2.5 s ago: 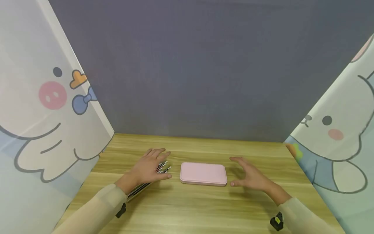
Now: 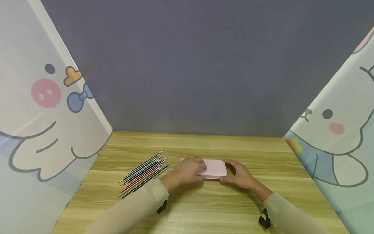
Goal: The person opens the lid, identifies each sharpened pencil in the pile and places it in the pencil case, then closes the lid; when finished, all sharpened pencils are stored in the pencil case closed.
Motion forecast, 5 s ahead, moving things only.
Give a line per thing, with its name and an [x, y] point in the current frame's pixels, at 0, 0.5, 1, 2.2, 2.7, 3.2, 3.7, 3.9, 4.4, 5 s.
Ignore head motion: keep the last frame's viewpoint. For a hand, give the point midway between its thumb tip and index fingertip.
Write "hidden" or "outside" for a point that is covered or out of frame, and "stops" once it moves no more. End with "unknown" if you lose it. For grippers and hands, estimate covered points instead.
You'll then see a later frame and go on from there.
pink pencil case: [205, 169] [205, 168] [205, 167] [204, 167] [203, 166] [202, 163] stops
left hand: [205, 177] [204, 176] [203, 176] [195, 170] [185, 161] [183, 148] [180, 146] [180, 144] [180, 146] [156, 150]

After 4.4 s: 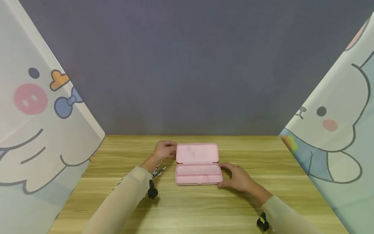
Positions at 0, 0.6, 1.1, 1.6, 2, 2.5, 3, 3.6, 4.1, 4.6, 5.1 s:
red pencil: [140, 166] [140, 166] [140, 166] [140, 166] [139, 166] [139, 165] [157, 158] [194, 164] [200, 169] stops
left hand: [175, 148] [151, 154] [135, 168] [135, 173] [132, 172] [133, 171] [154, 163] [191, 169] [195, 173] [195, 173] [186, 162]

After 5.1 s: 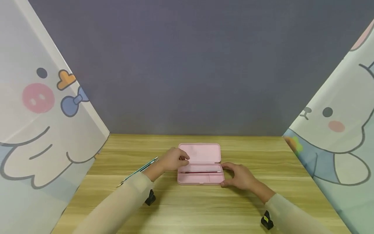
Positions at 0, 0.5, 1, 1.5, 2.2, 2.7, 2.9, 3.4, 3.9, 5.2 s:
teal pencil: [140, 169] [140, 169] [140, 169] [140, 169] [140, 168] [148, 162] [158, 161] [185, 165] [198, 168] [200, 170]
left hand: [188, 164] [152, 160] [138, 167] [139, 170] [137, 172] [147, 165] [158, 164] [186, 167] [200, 172] [190, 165]

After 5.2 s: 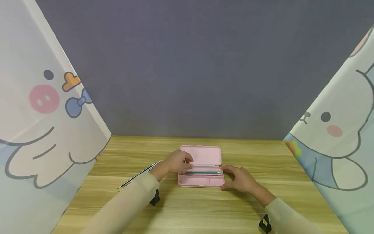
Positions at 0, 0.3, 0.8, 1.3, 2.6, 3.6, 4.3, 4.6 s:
dark green pencil: [141, 174] [141, 174] [141, 174] [141, 174] [138, 172] [175, 167] [197, 171] [200, 173]
left hand: [191, 167] [170, 161] [145, 165] [140, 171] [139, 173] [180, 167] [203, 175] [205, 176]

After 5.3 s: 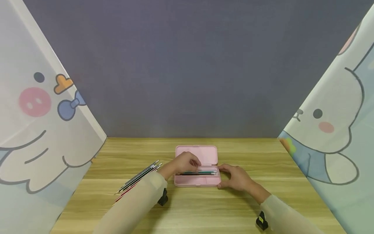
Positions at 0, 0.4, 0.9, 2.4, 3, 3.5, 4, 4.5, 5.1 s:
blue pencil: [141, 173] [141, 173] [141, 173] [141, 173] [141, 171] [145, 166] [175, 168] [195, 172] [198, 172]
left hand: [199, 172] [177, 163] [140, 167] [133, 178] [132, 179] [136, 172] [168, 172] [186, 176] [191, 177]

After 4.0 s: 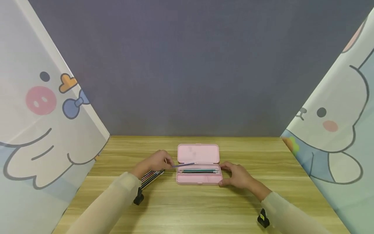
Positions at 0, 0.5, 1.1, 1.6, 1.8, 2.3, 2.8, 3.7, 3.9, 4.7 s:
blue pencil: [177, 166] [197, 170] stops
left hand: [170, 170] [188, 174] [193, 175] [192, 175] [190, 172] [164, 161] [137, 167] [136, 178] stops

